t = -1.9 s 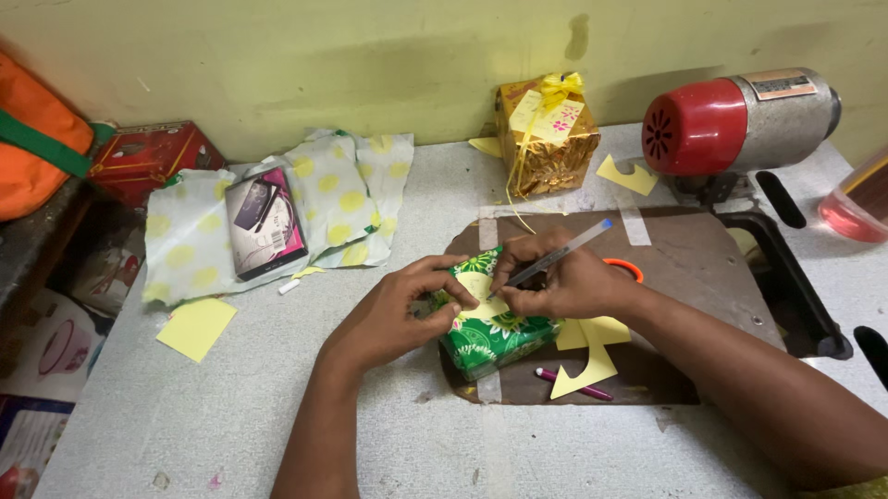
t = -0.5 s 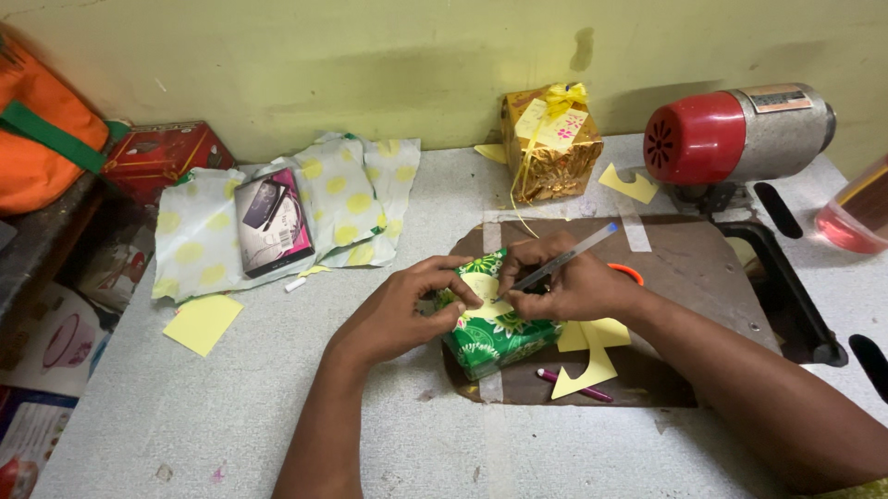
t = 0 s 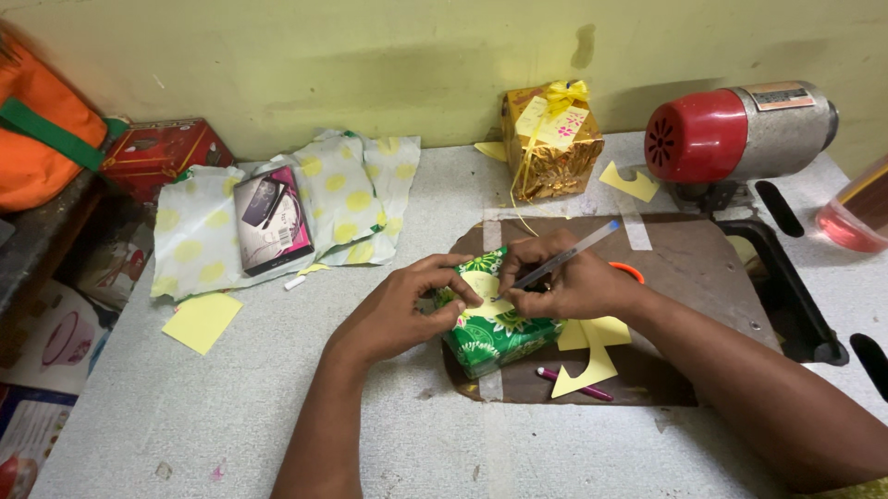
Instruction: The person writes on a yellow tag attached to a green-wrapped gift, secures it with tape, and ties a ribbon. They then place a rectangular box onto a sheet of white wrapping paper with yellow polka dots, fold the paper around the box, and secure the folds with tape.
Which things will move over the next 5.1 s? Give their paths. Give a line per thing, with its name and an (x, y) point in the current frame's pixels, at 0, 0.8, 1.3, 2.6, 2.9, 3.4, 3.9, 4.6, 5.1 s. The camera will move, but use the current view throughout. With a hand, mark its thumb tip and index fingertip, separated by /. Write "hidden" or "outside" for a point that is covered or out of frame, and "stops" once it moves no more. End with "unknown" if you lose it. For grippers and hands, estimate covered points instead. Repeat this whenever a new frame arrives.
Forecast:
left hand: (457, 314)/(467, 309) (458, 315)/(468, 309) (457, 314)/(469, 310) (454, 317)/(467, 309) (451, 317)/(468, 308) (458, 312)/(471, 301) (458, 312)/(471, 302) (459, 312)/(471, 303) (479, 318)/(468, 307)

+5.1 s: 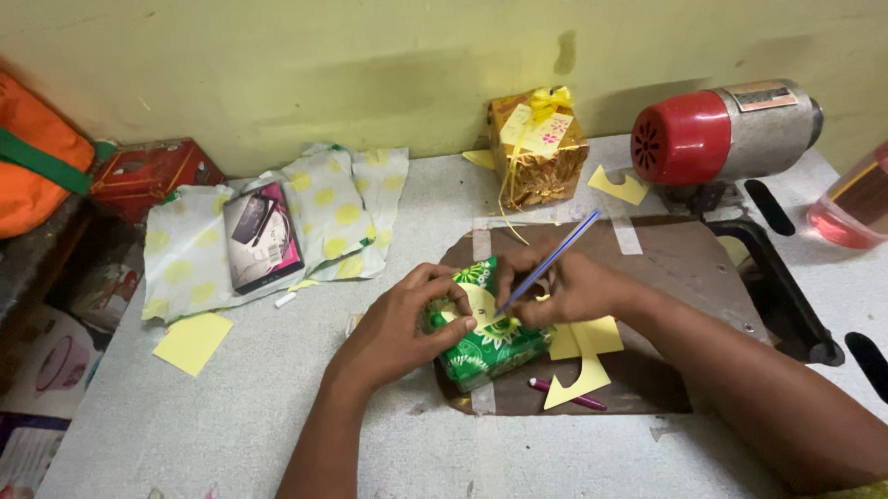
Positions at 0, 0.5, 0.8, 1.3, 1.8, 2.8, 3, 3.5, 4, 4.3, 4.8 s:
blue ballpoint pen: (549, 261) (553, 264) (550, 263) (551, 262) (551, 261) (563, 253) (571, 246) (553, 255) stops
left hand: (470, 329)/(459, 318) (471, 330)/(479, 315) (472, 330)/(478, 314) (472, 329)/(478, 315) (472, 328)/(480, 314) (471, 328)/(476, 307) stops
right hand: (518, 319)/(506, 309) (521, 323)/(510, 312) (517, 320)/(506, 312) (518, 317)/(507, 309) (514, 314)/(506, 306) (531, 321)/(522, 313) (502, 294)/(509, 294) (518, 302)/(512, 295) stops

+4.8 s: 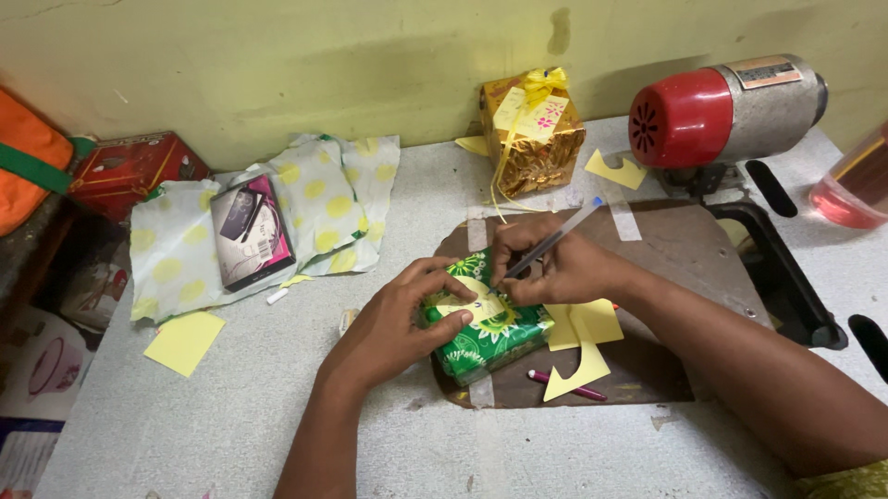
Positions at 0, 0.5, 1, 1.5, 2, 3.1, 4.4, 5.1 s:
yellow paper scrap with curved cutout: (583, 369) (583, 369) (583, 369) (583, 369) (583, 369) (583, 369) (583, 369) (558, 432)
left hand: (468, 323)/(467, 303) (468, 321)/(467, 303) (469, 322)/(468, 304) (467, 323)/(466, 303) (468, 322)/(465, 304) (469, 322)/(465, 295) (461, 310)/(446, 297) (450, 309)/(448, 291)
right hand: (510, 294)/(505, 283) (504, 289)/(501, 280) (504, 288)/(498, 278) (502, 286)/(498, 276) (506, 286)/(501, 276) (501, 283)/(494, 272) (554, 388)/(564, 370) (497, 406)/(488, 345)

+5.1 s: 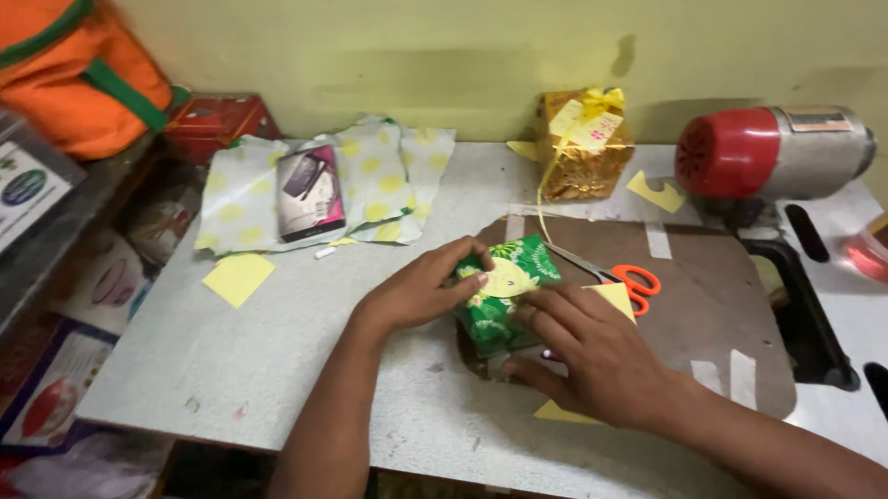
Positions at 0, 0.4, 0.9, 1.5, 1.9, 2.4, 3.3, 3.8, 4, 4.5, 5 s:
green-wrapped gift: (505, 290) (490, 294) (493, 301) (525, 301) stops
yellow gift tag: (505, 279) (485, 274) (487, 282) (501, 282) (512, 281) stops
roll of clear tape: (387, 286) (387, 286) (397, 275) (475, 236) (471, 233) (472, 236) (462, 271) (468, 283) (471, 287) (516, 289) (517, 279)
yellow paper scrap with curved cutout: (565, 412) (591, 413) stops
left hand: (485, 283)/(485, 268) (407, 286)/(379, 235) (394, 267)/(402, 248) (463, 234)/(464, 206) (460, 229)/(461, 203) (461, 230)/(462, 206) (445, 269)/(481, 247) (486, 281)/(477, 252) (494, 288)/(500, 249) (515, 306)/(539, 270) (516, 284)/(541, 253)
right hand: (515, 371)/(518, 315) (510, 310)/(500, 265) (505, 286)/(486, 272) (492, 285)/(504, 238) (501, 257)/(498, 241) (512, 239)/(502, 229) (510, 243)/(507, 240) (508, 243)/(505, 240) (506, 243)/(502, 247) (542, 230)/(521, 212) (646, 284)/(648, 271)

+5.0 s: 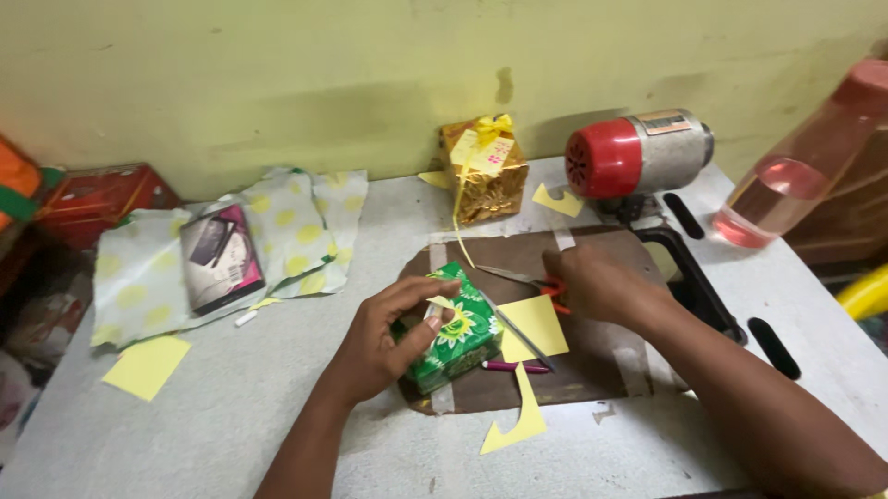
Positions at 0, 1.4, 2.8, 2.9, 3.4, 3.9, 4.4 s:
roll of clear tape: (434, 317) (440, 337) (326, 364) stops
orange-handled scissors: (541, 284) (519, 307) (545, 302) (545, 305) (545, 315) (534, 316) (526, 314)
left hand: (436, 322)/(455, 286) (455, 361)/(450, 260) (418, 307)/(422, 260) (410, 296)/(429, 267) (432, 310)/(436, 275) (443, 319)/(436, 266) (446, 316)/(436, 304)
right hand: (562, 293)/(560, 281) (538, 326)/(513, 308) (575, 322)/(536, 296) (574, 326)/(538, 304) (567, 337)/(535, 319) (550, 344)/(524, 321) (546, 349)/(517, 319)

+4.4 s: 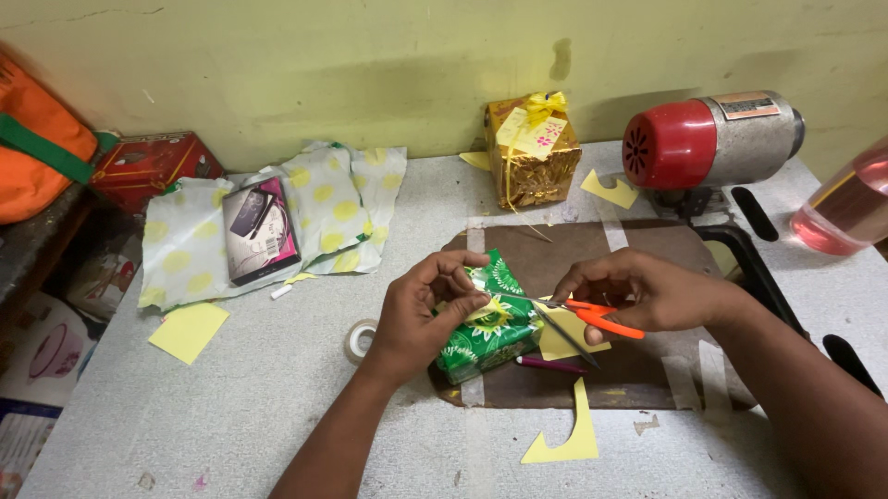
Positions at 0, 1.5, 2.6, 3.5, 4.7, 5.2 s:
orange-handled scissors: (569, 305) (592, 271) (604, 270) stops
left hand: (483, 300)/(473, 287) (485, 307)/(489, 257) (488, 323)/(469, 227) (483, 307)/(460, 218) stops
right hand: (587, 343)/(557, 308) (606, 288)/(593, 262) (525, 290)/(522, 281) (556, 317)/(483, 313) (514, 302)/(510, 288) (507, 311)/(491, 301)

